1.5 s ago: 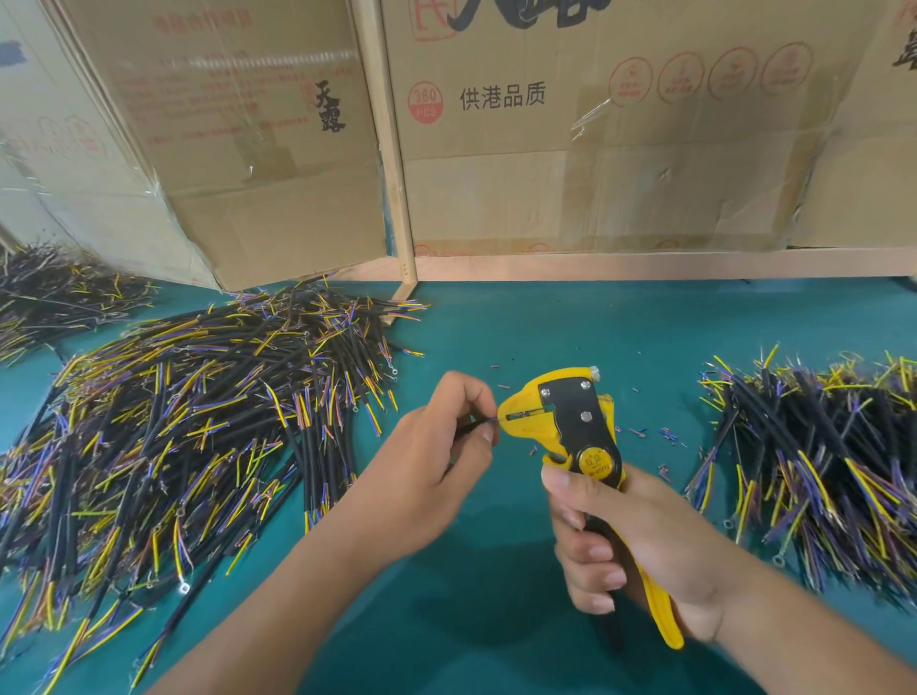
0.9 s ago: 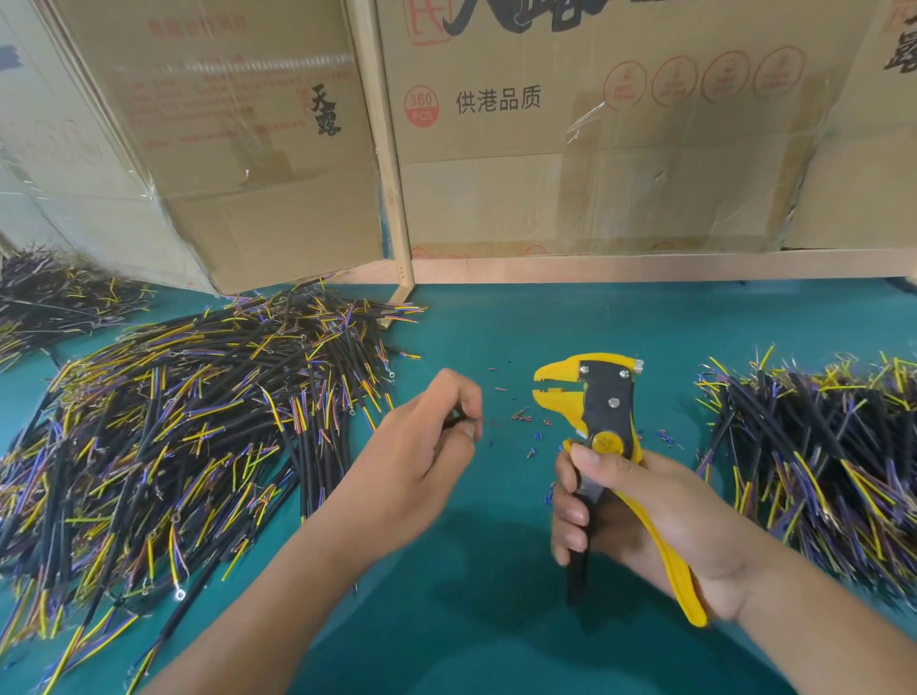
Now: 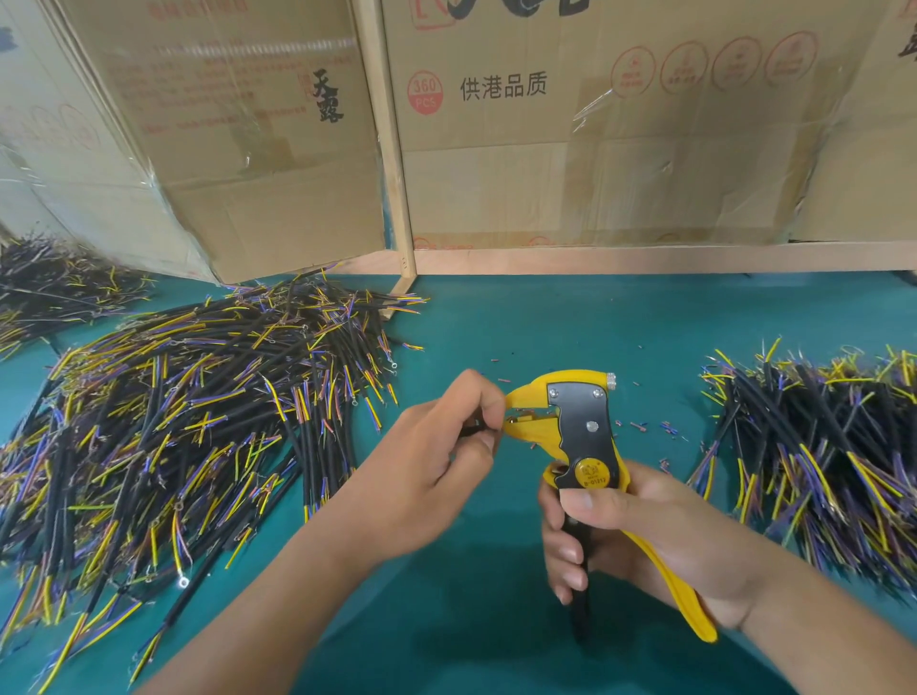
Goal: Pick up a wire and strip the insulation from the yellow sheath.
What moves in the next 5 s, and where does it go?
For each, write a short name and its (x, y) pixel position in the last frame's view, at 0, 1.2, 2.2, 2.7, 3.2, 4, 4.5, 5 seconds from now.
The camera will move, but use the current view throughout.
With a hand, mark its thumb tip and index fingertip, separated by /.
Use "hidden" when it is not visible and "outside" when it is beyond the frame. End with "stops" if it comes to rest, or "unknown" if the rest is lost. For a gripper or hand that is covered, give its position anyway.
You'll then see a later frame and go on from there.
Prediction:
yellow and black wire stripper: (592, 476) (629, 440) (607, 458) (607, 463) (607, 467) (602, 464) stops
black sheathed wire with colored leads: (471, 426) (459, 411) (477, 402) hidden hidden hidden hidden hidden
left hand: (484, 434)/(493, 432) (470, 424)/(480, 419) (508, 392)/(530, 371) unknown
right hand: (554, 509)/(557, 520) (572, 457)/(603, 492) (565, 458)/(568, 500) unknown

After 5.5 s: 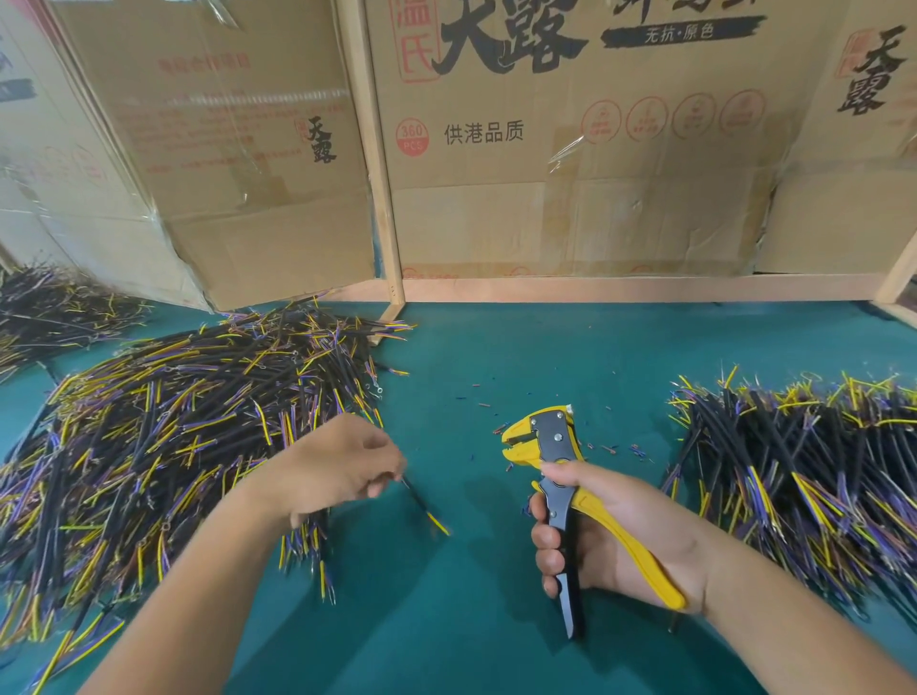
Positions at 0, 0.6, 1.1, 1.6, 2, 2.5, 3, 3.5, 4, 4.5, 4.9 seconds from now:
black sheathed wire with colored leads: (401, 479) (394, 461) (380, 481) (421, 422) (413, 412) (402, 432) (407, 432) (416, 435) (409, 442) (410, 447) (419, 441)
left hand: (396, 464)/(391, 482) (408, 458)/(392, 451) (406, 446)/(377, 460) (425, 403)/(418, 392) (431, 397)/(423, 392) (422, 378)/(439, 357) (429, 386)/(442, 356) (429, 385)/(452, 376) (431, 385)/(433, 342) (433, 389)/(438, 373) (429, 397)/(440, 410)

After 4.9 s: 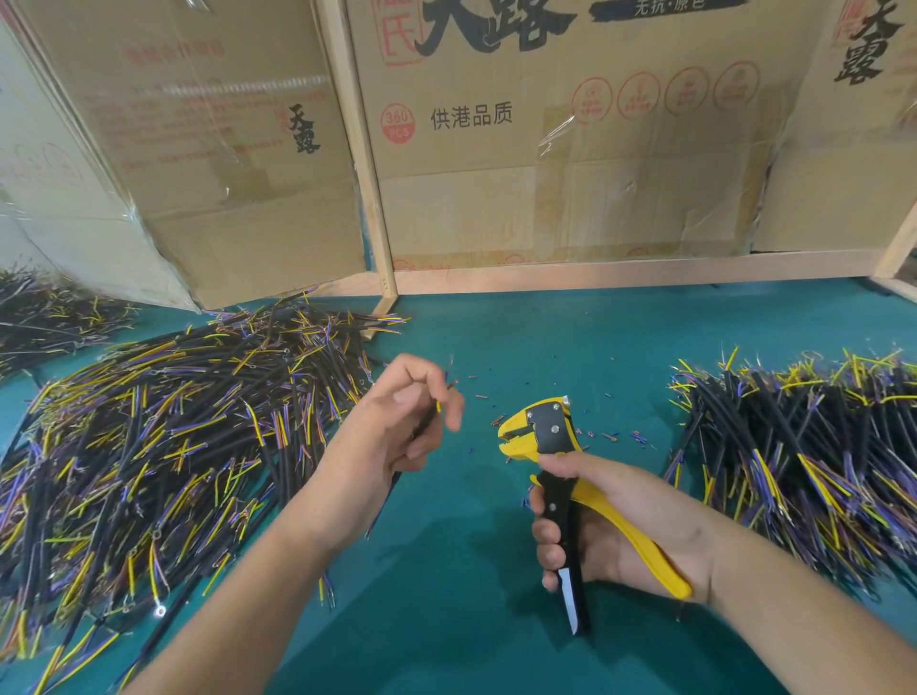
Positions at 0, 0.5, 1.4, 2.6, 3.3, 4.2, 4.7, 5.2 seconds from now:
yellow and black wire stripper: (560, 477) (561, 478) (555, 475) (562, 481) (553, 481) (548, 492) (551, 492) (554, 480)
black sheathed wire with colored leads: (413, 437) (426, 425) (438, 440) (443, 434) (439, 421) (449, 413) (459, 411) (455, 417)
left hand: (422, 391)/(434, 404) (456, 413)/(444, 405) (468, 432)/(462, 426) (465, 415)/(458, 427) (465, 409)/(461, 418) (463, 408)/(481, 393) (461, 401)/(476, 386) (447, 406)/(475, 401)
right hand: (530, 469)/(533, 516) (526, 468)/(529, 514) (522, 477)/(514, 512) (519, 467)/(529, 528) (524, 476)/(506, 518) (515, 493)/(511, 538) (508, 505)/(521, 545) (510, 477)/(544, 531)

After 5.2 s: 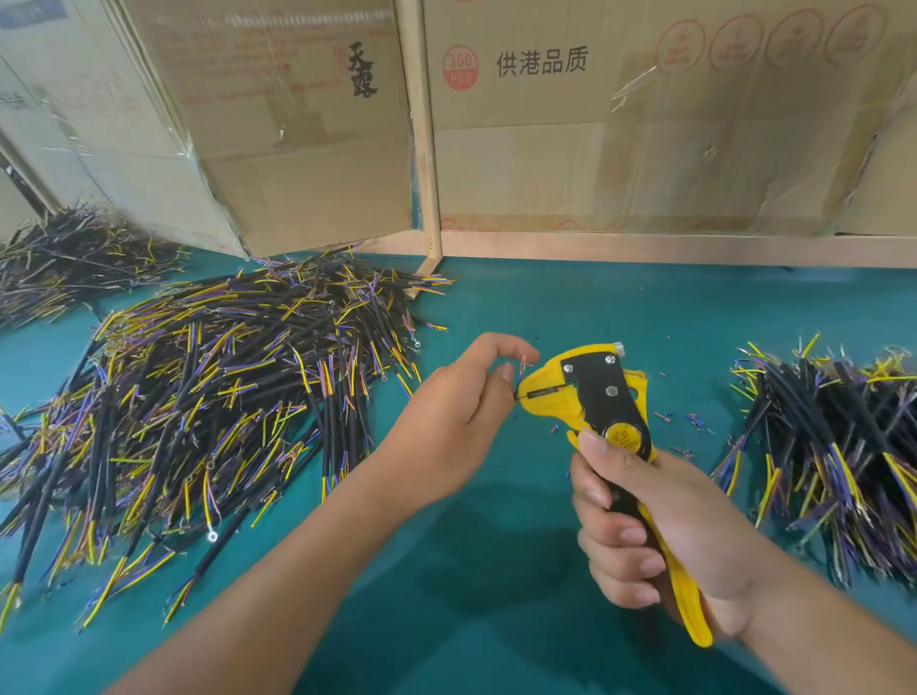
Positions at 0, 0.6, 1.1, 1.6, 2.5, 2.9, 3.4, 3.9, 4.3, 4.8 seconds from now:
yellow and black wire stripper: (623, 450) (646, 434) (617, 449) (615, 463) (614, 466) (618, 457) (716, 396) (648, 426) (618, 450) (611, 469)
black sheathed wire with colored leads: (512, 378) (463, 360) (488, 386) (501, 395) (513, 392) (513, 385) (414, 337) (470, 390) (482, 404) (493, 417)
left hand: (506, 366)/(534, 364) (469, 338)/(488, 346) (489, 383)/(516, 354) (508, 390)/(520, 386) (516, 381)/(519, 394) (513, 378)/(520, 389) (419, 326)/(429, 324) (509, 378)/(496, 369) (516, 406)/(511, 369) (520, 429)/(527, 375)
right hand: (577, 441)/(603, 502) (603, 438)/(598, 475) (585, 447)/(565, 482) (577, 476)/(546, 511) (568, 459)/(577, 519) (569, 450)/(596, 514) (662, 378)/(670, 446) (604, 419)/(577, 453) (582, 459)/(560, 492) (576, 486)/(561, 518)

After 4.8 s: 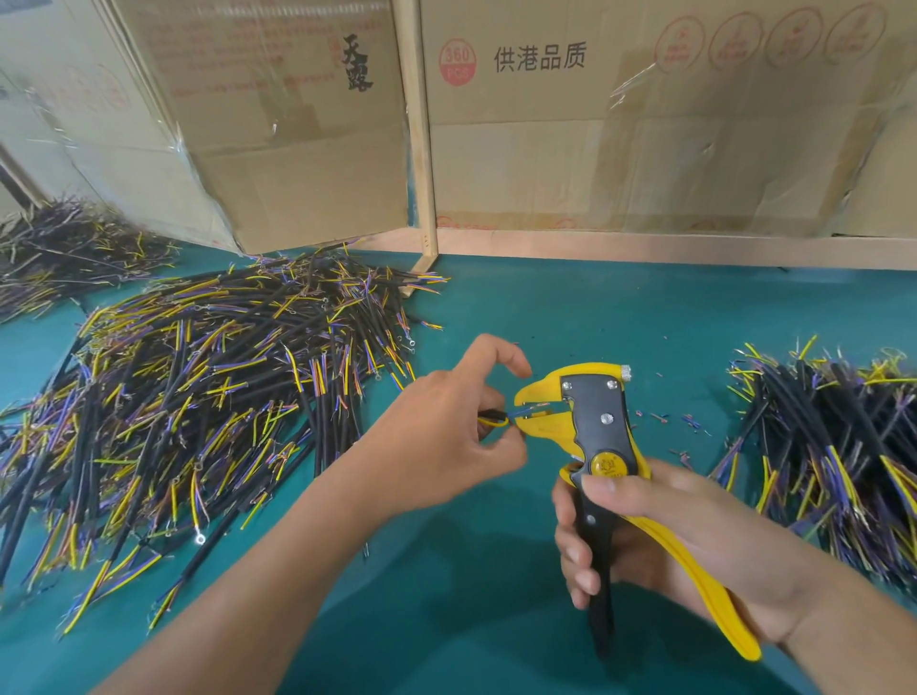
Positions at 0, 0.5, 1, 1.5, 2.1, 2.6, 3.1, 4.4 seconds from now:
yellow and black wire stripper: (609, 473) (616, 478) (620, 459) (684, 418) (619, 444) stops
black sheathed wire with colored leads: (489, 418) (488, 422) (479, 417) (454, 374) (476, 398) (493, 413) (495, 439) (495, 430)
left hand: (516, 430)/(524, 375) (515, 436)/(527, 381) (505, 418)/(518, 387) (459, 377)/(470, 364) (512, 377)/(531, 389) (517, 394)/(532, 397) (521, 362)/(552, 380) (521, 349)/(580, 366)
right hand: (573, 490)/(557, 522) (567, 479)/(585, 538) (581, 449)/(606, 521) (645, 414)/(647, 474) (587, 444)/(566, 482) stops

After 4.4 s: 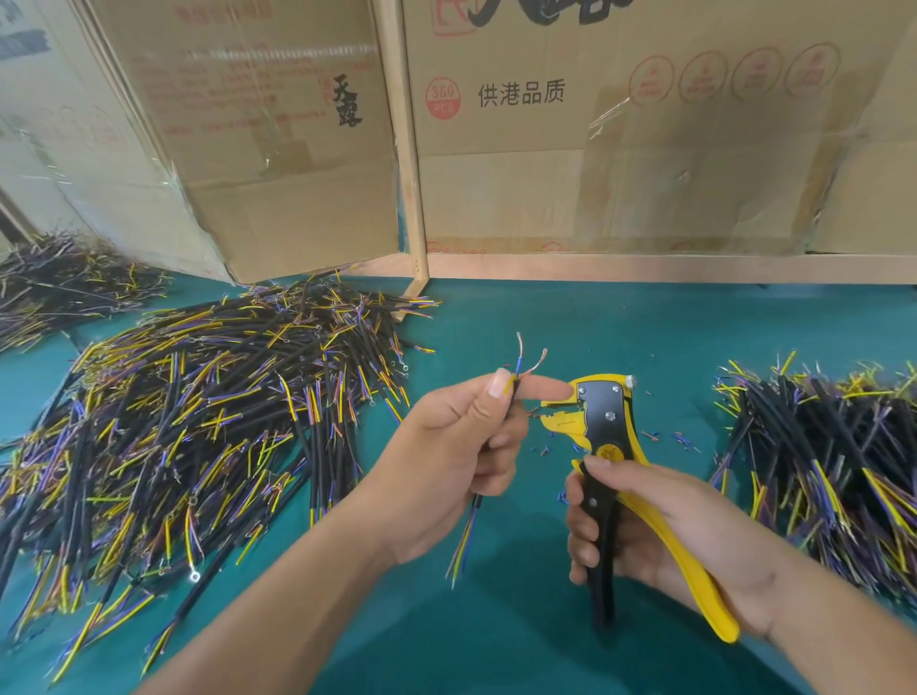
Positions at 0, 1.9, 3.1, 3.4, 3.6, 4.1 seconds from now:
yellow and black wire stripper: (609, 466) (620, 481) (602, 469) stops
black sheathed wire with colored leads: hidden hidden hidden hidden (362, 439) (369, 400)
left hand: (511, 378)/(570, 393) (750, 366)/(760, 363) (345, 418)/(339, 422) (345, 419)/(339, 426) (354, 405)/(334, 424) (367, 382)/(363, 398)
right hand: (574, 470)/(562, 506) (577, 450)/(571, 499) stops

